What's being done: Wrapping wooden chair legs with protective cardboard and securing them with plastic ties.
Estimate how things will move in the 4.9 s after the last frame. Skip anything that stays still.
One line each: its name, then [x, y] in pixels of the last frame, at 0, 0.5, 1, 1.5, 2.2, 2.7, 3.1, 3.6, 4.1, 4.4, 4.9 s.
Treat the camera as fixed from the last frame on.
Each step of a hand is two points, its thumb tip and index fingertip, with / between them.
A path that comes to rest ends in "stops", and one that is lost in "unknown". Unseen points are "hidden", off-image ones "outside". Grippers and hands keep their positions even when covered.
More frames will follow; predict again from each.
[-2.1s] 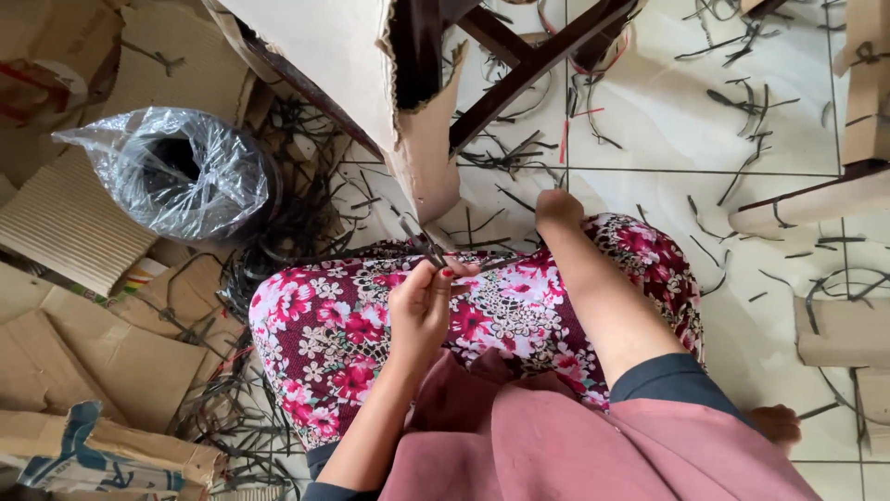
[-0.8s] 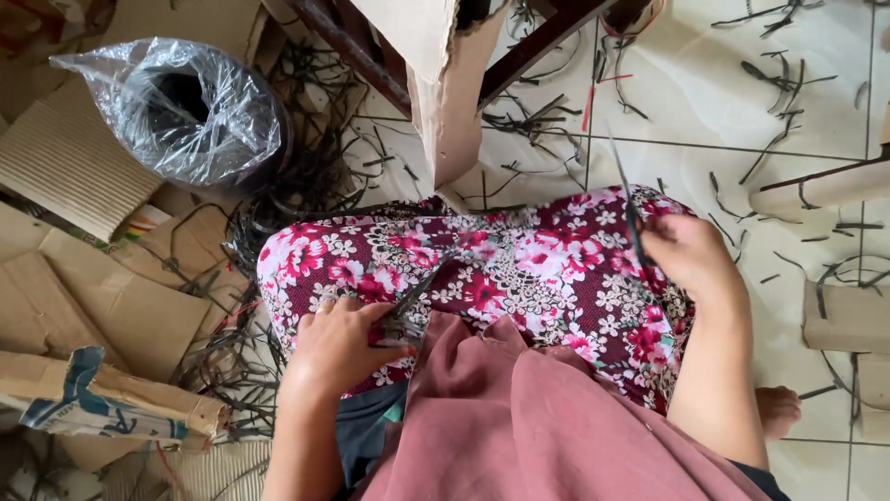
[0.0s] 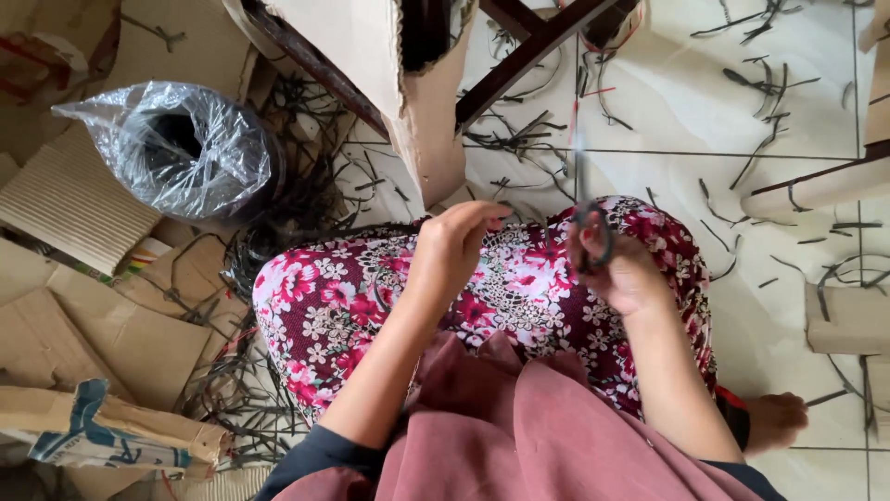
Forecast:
black-handled scissors: [584, 202] [595, 182] [642, 303] [667, 265] [624, 271] [603, 277] [617, 293] [618, 288] [660, 260] [607, 304] [559, 296]
black plastic tie: [512, 216] [535, 253] [520, 169] [568, 206] [585, 217] [574, 207] [582, 253] [569, 233] [538, 204] [490, 201] [421, 213]
left hand: [479, 220]/[509, 212] [498, 266]/[526, 255] [553, 205]/[574, 197] [571, 199]/[565, 214] [576, 264]/[565, 249] [581, 220]/[579, 207] [595, 266]/[597, 274] [572, 251]/[580, 230] [534, 225]/[544, 224] [476, 174]/[495, 185] [392, 187]/[413, 199]
right hand: [581, 228]/[577, 236] [578, 209]/[578, 219] [695, 334]/[605, 338] [761, 342]/[617, 309] [689, 337]/[597, 318] [664, 356]/[589, 317] [722, 386]/[599, 355] [733, 358]/[592, 354] [703, 302]/[639, 323] [684, 378]/[605, 375] [621, 305]/[550, 355]

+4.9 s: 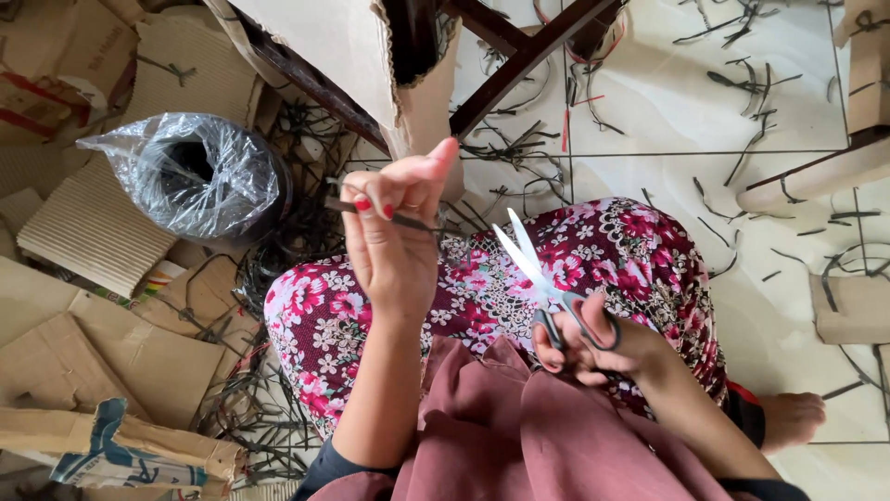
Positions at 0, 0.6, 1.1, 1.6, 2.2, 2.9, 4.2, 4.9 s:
black-handled scissors: [549, 292] [405, 290] [513, 248] [469, 144] stops
folded cardboard strip: [423, 118] [423, 118] [423, 118] [423, 118] [420, 140] [506, 288] [506, 288] [472, 164]
black plastic tie: [396, 218] [284, 282] [373, 266] [454, 197] [529, 75] [464, 67] [374, 167] [373, 167]
left hand: [366, 196]/[387, 206] [192, 271]/[223, 270] [327, 204]/[343, 211] [432, 184]/[446, 194] [430, 167]/[388, 137] [377, 149]/[363, 112] [351, 197]/[337, 177] [353, 198]/[342, 181]
right hand: [609, 296]/[546, 352] [457, 255]/[453, 309] [540, 243]/[542, 252] [474, 219]/[469, 210] [559, 94]/[548, 82] [482, 61]/[477, 56] [535, 228]/[498, 188] [485, 189]/[483, 183]

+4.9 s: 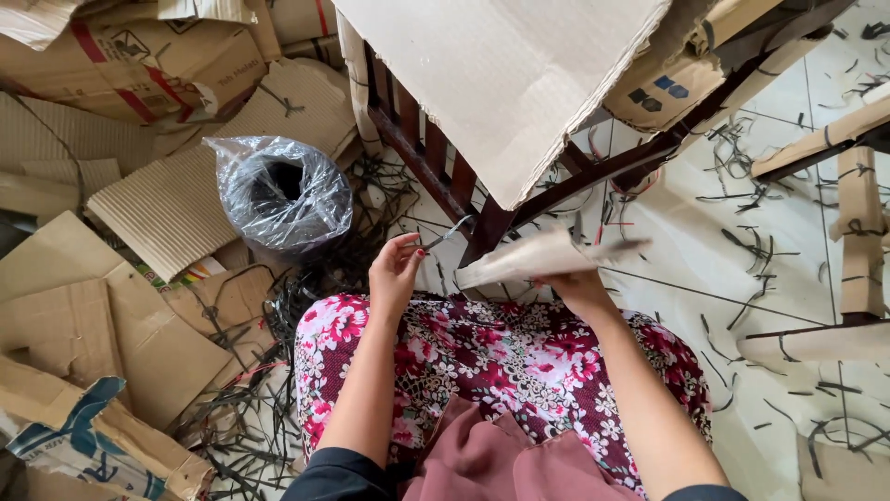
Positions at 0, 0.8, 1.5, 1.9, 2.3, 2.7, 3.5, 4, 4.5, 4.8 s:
folded cardboard strip: [542, 257] [495, 240] [495, 240] [495, 240] [495, 240] [532, 197] [486, 227] stops
black plastic tie: [448, 231] [427, 245] [460, 221] [489, 247] [536, 232] [543, 244] [531, 237] [514, 231] [509, 226] [510, 233]
left hand: [421, 251]/[417, 233] [409, 240]/[407, 222] [433, 246]/[428, 229] [478, 283]/[480, 248] [531, 255]/[540, 259] [519, 235]/[562, 212] [515, 233]/[518, 237] [500, 220]/[497, 226] [493, 264]/[494, 256] [474, 226]/[490, 234]
right hand: [536, 281]/[535, 275] [531, 239]/[527, 239] [530, 231]/[508, 218] [521, 207]/[537, 215] [531, 219]/[542, 210] [554, 242]/[546, 242] [538, 235]/[536, 222] [521, 231]/[519, 229] stops

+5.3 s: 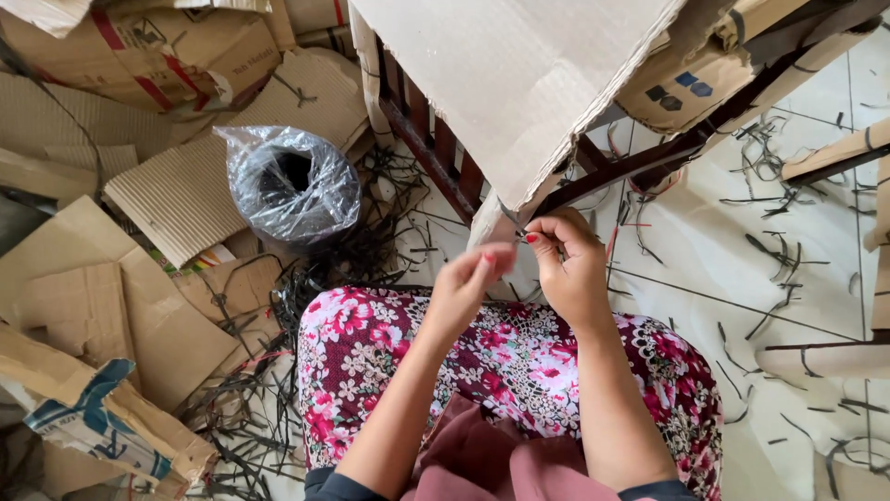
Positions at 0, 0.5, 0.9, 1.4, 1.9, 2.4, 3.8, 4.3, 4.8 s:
black plastic tie: [517, 228] [525, 221] [519, 225] [530, 230] [515, 233] [503, 230] [502, 227] [505, 242] [521, 226]
left hand: [500, 255]/[511, 253] [522, 233]/[520, 231] [511, 231]/[513, 233] [520, 235]/[527, 219] [508, 232]/[511, 234] [485, 232]/[502, 239] [502, 240]/[505, 242] [494, 237]/[498, 238] [486, 218]/[490, 222]
right hand: [531, 230]/[530, 232] [532, 230]/[535, 231] [537, 228]/[541, 227] [541, 222]/[541, 225] [521, 229]/[523, 228] [509, 235]/[509, 230] [510, 237]/[506, 231] [514, 240]/[520, 231] [552, 232]/[544, 246]

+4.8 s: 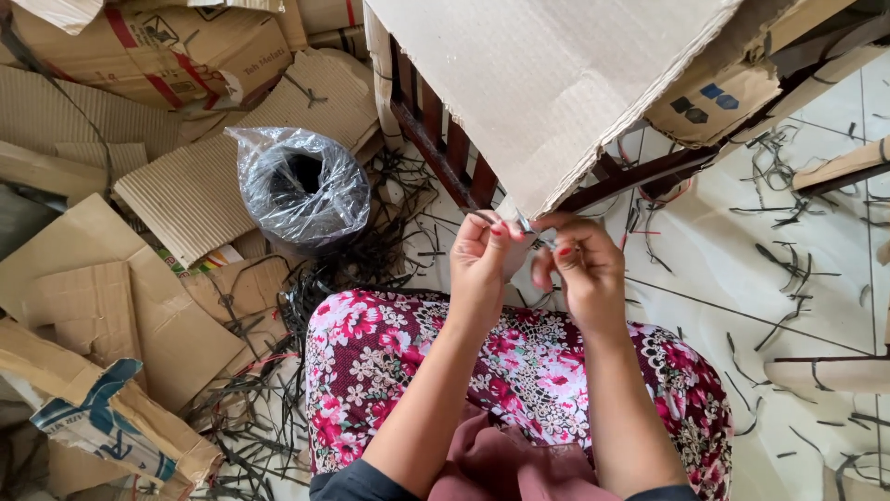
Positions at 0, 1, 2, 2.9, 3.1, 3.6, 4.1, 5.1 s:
left hand: [492, 222]/[496, 226] [539, 231]/[534, 226] [537, 223]/[516, 236] [520, 229]/[494, 206] [521, 227]/[496, 205] [531, 232]/[504, 192] [514, 239]/[523, 218] [492, 218]/[495, 219]
right hand: [560, 238]/[551, 252] [570, 222]/[562, 231] [547, 229]/[545, 228] [530, 235]/[534, 236] [530, 238]/[535, 240] [532, 246]/[540, 244] [542, 232]/[546, 229] [562, 220]/[563, 223]

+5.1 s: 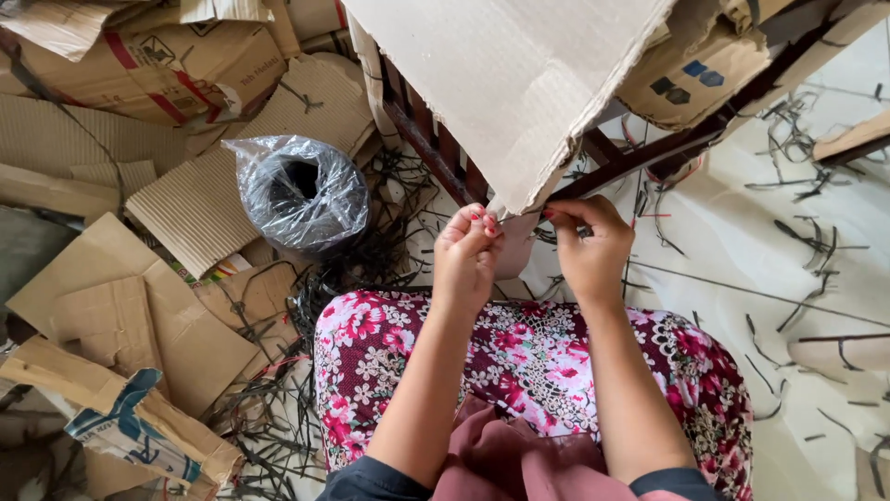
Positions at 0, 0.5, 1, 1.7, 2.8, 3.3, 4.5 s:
black-handled scissors: [607, 253] [607, 253] [607, 253] [605, 300] [549, 285] [584, 326] [594, 292]
black plastic tie: [517, 213] [516, 236] [503, 231] [510, 224] [494, 234] [513, 222] [513, 222]
left hand: [478, 213]/[481, 214] [519, 241]/[526, 248] [507, 254]/[509, 280] [503, 251]/[512, 279] [484, 252]/[490, 280] [464, 301]/[468, 285] [518, 375]/[526, 371]
right hand: [549, 209]/[549, 212] [532, 265]/[532, 262] [619, 295]/[618, 300] [607, 339]/[601, 338] [597, 324]/[571, 331] [598, 347]/[593, 347] [506, 312]/[506, 311]

